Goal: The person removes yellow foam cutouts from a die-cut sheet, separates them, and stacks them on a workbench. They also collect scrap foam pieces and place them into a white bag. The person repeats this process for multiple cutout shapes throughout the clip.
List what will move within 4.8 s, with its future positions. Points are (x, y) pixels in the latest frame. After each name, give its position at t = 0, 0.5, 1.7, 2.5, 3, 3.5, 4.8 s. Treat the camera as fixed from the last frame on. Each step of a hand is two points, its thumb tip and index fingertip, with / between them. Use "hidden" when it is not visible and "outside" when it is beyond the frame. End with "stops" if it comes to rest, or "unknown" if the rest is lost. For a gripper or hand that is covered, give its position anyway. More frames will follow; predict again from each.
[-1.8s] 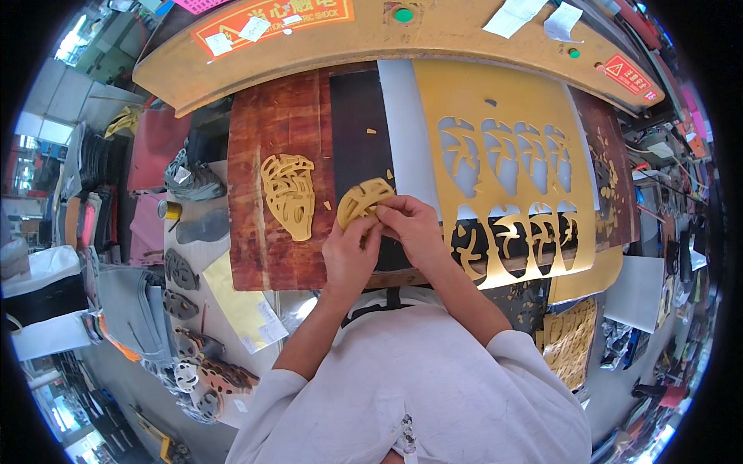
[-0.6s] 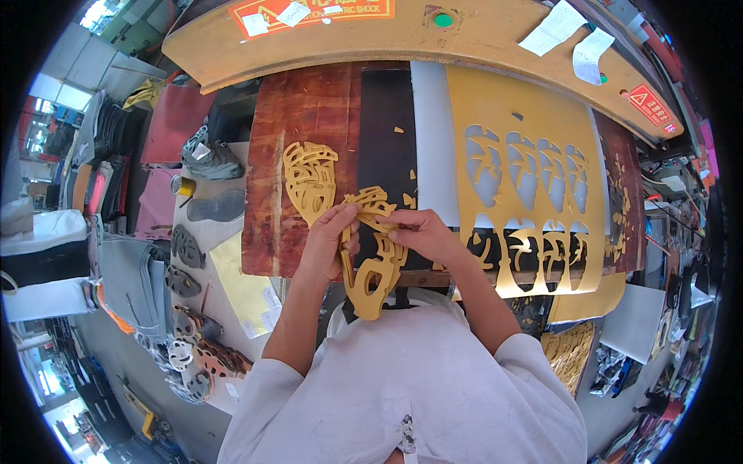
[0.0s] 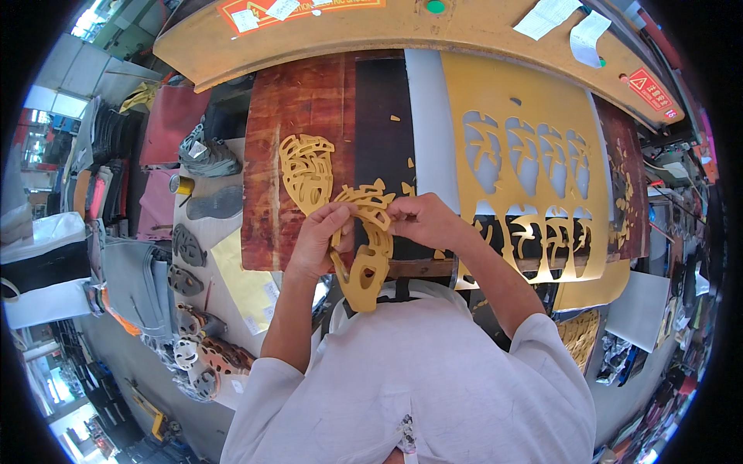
yellow foam shoe cutout: (365, 241) (340, 229) (310, 165) stops
yellow die-cut foam sheet: (525, 171) (525, 171) (525, 171) (543, 173) (548, 182) (558, 182) (564, 159)
left hand: (342, 208)/(353, 209) (303, 201)/(322, 199) (326, 191)/(283, 178) (447, 231)/(448, 240) (435, 230)/(423, 234) (434, 239)/(430, 250) (541, 209)/(544, 192)
right hand: (390, 229)/(391, 223) (413, 225)/(413, 208) (352, 240)/(350, 241) (597, 250)/(596, 254) (597, 247)/(594, 251) (591, 262)/(588, 261) (605, 213)/(615, 195)

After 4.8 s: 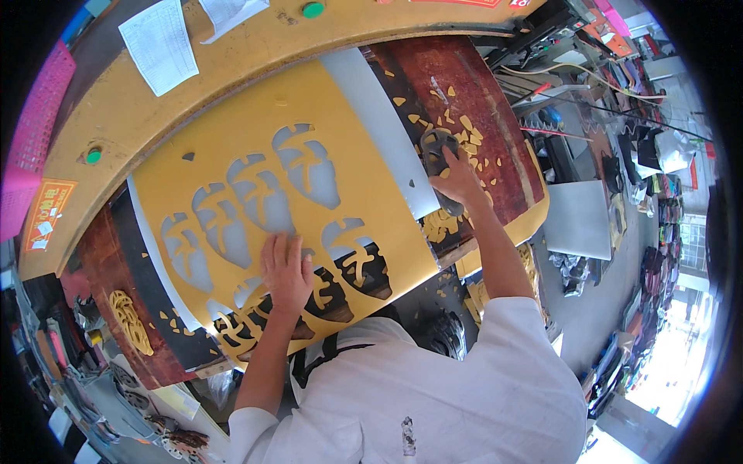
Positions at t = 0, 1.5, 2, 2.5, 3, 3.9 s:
yellow die-cut foam sheet: (265, 215) (295, 210) (292, 211) (279, 223) (268, 230) (284, 218)
dark metal cutting die: (441, 165) (481, 174) (488, 176) (454, 178) (366, 175) (362, 189)
right hand: (435, 181)/(447, 145) (507, 169)/(473, 160) (518, 174)/(478, 162) (482, 173)/(448, 166) (362, 209)/(370, 172) (371, 235)/(393, 198)

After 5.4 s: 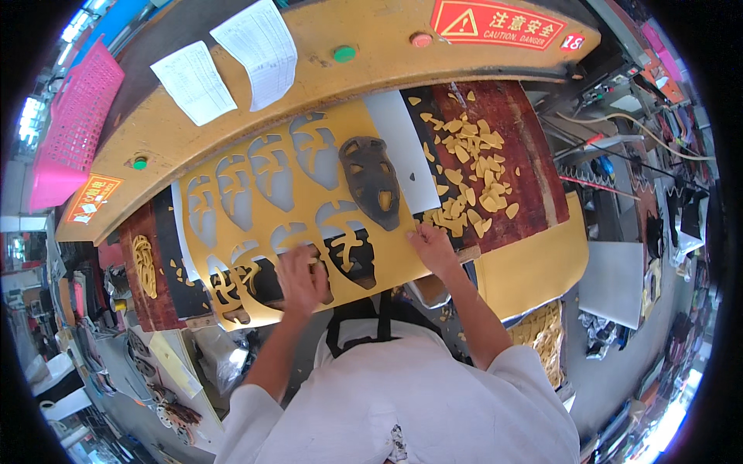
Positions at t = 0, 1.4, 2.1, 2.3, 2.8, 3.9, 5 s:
yellow die-cut foam sheet: (290, 213) (291, 236) (304, 270) (304, 277) (309, 276) (311, 275) (338, 307)
red sliding cutting board: (325, 206) (323, 209) (329, 221) (322, 223) (327, 227) (345, 226) (427, 235)
white scrap bag: (431, 292) (431, 292) (431, 292) (431, 292) (428, 303) (432, 339) (435, 319)
left hand: (320, 265)/(313, 248) (360, 286)/(337, 257) (359, 277)/(335, 245) (360, 274)/(334, 241) (367, 274)/(336, 239) (361, 272)/(334, 244) (368, 358)/(348, 340)
right hand: (410, 233)/(413, 237) (421, 229)/(422, 222) (427, 291)/(424, 283) (420, 315)/(416, 307) (444, 312)/(439, 307) (413, 248)/(418, 245) (464, 322)/(472, 308)

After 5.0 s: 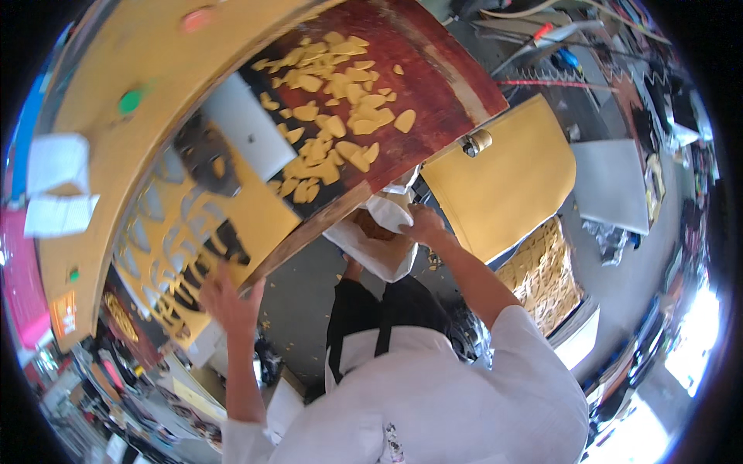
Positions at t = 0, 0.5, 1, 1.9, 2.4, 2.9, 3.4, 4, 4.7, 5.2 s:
white scrap bag: (374, 235) (351, 251) (413, 241) (405, 203) (417, 200) (407, 199) (419, 212) (398, 205) stops
stack of uncut yellow sheets: (504, 180) (504, 180) (504, 180) (504, 180) (504, 180) (504, 180) (504, 180) (504, 180) (516, 171) (518, 169)
left hand: (259, 287)/(222, 266) (343, 256)/(343, 261) (370, 221)/(364, 226) (366, 182)/(350, 177) (360, 214)/(360, 216) (366, 193)/(359, 210) (374, 232)/(358, 220) (446, 269)/(441, 269) (424, 221)/(430, 223) (427, 214)/(437, 213)
right hand: (403, 226)/(411, 208) (375, 259)/(381, 256) (465, 274)/(458, 267) (462, 213)/(465, 212) (465, 154)/(467, 148) (419, 142)/(424, 141) (464, 230)/(463, 231) (444, 267)/(435, 260) (457, 272)/(451, 259) (470, 267)/(461, 255)

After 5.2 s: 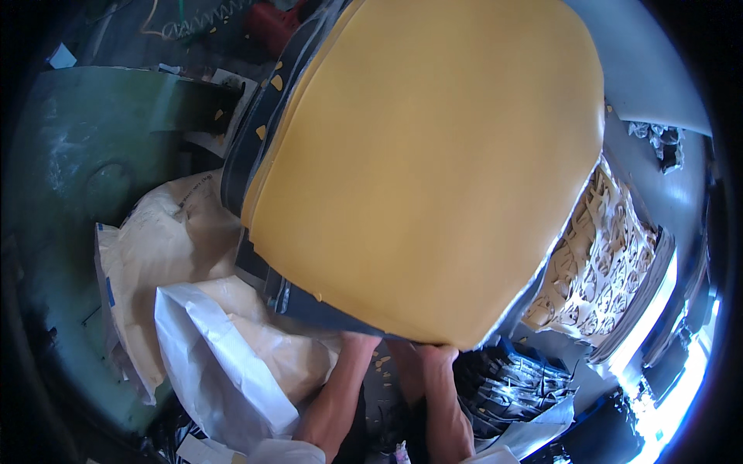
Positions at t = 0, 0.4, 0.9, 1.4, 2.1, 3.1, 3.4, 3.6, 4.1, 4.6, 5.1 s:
white scrap bag: (232, 365) (232, 365) (240, 366) (221, 403) (229, 386) stops
stack of uncut yellow sheets: (430, 168) (414, 179) (463, 131) stops
left hand: (335, 296)/(359, 276) (335, 292)/(355, 272) (359, 323)/(367, 319) (223, 406)/(199, 397) (214, 453)/(207, 436) unknown
right hand: (460, 327)/(441, 308) (459, 321)/(437, 303) (448, 336)/(432, 325) (281, 355)/(309, 316) (359, 406)/(361, 378) (223, 455)/(225, 446) (215, 428)/(219, 430) (224, 439)/(227, 440) (226, 452)/(228, 454) (227, 452)/(229, 455) (235, 457)/(238, 461)

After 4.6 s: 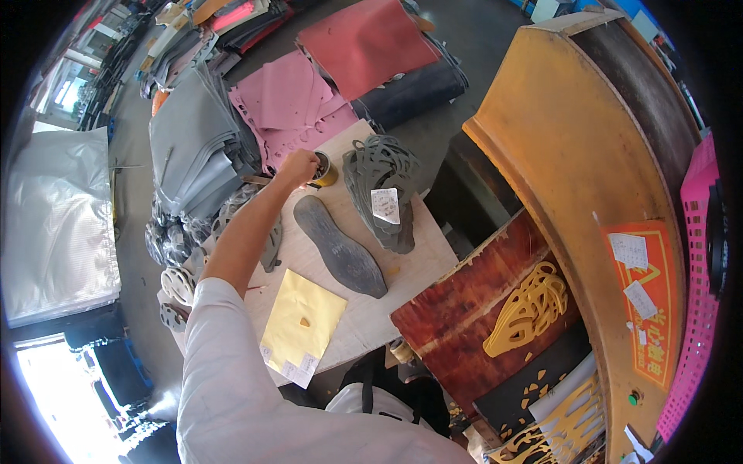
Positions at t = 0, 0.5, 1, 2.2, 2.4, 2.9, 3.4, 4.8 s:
red sliding cutting board: (517, 354) (517, 354) (517, 354) (517, 354) (533, 371) (532, 377) (532, 378) (527, 382)
pile of yellow foam scraps: outside outside outside outside outside (571, 462) outside (563, 463)
left hand: (315, 165)/(318, 167) (310, 164)/(297, 163) (273, 156)/(276, 151) outside outside outside stops
right hand: (451, 421)/(450, 426) (446, 430)/(444, 434) (424, 436)/(425, 433) outside/(558, 463) outside/(559, 462) (595, 444)/(604, 436) outside (604, 424)/(611, 411)

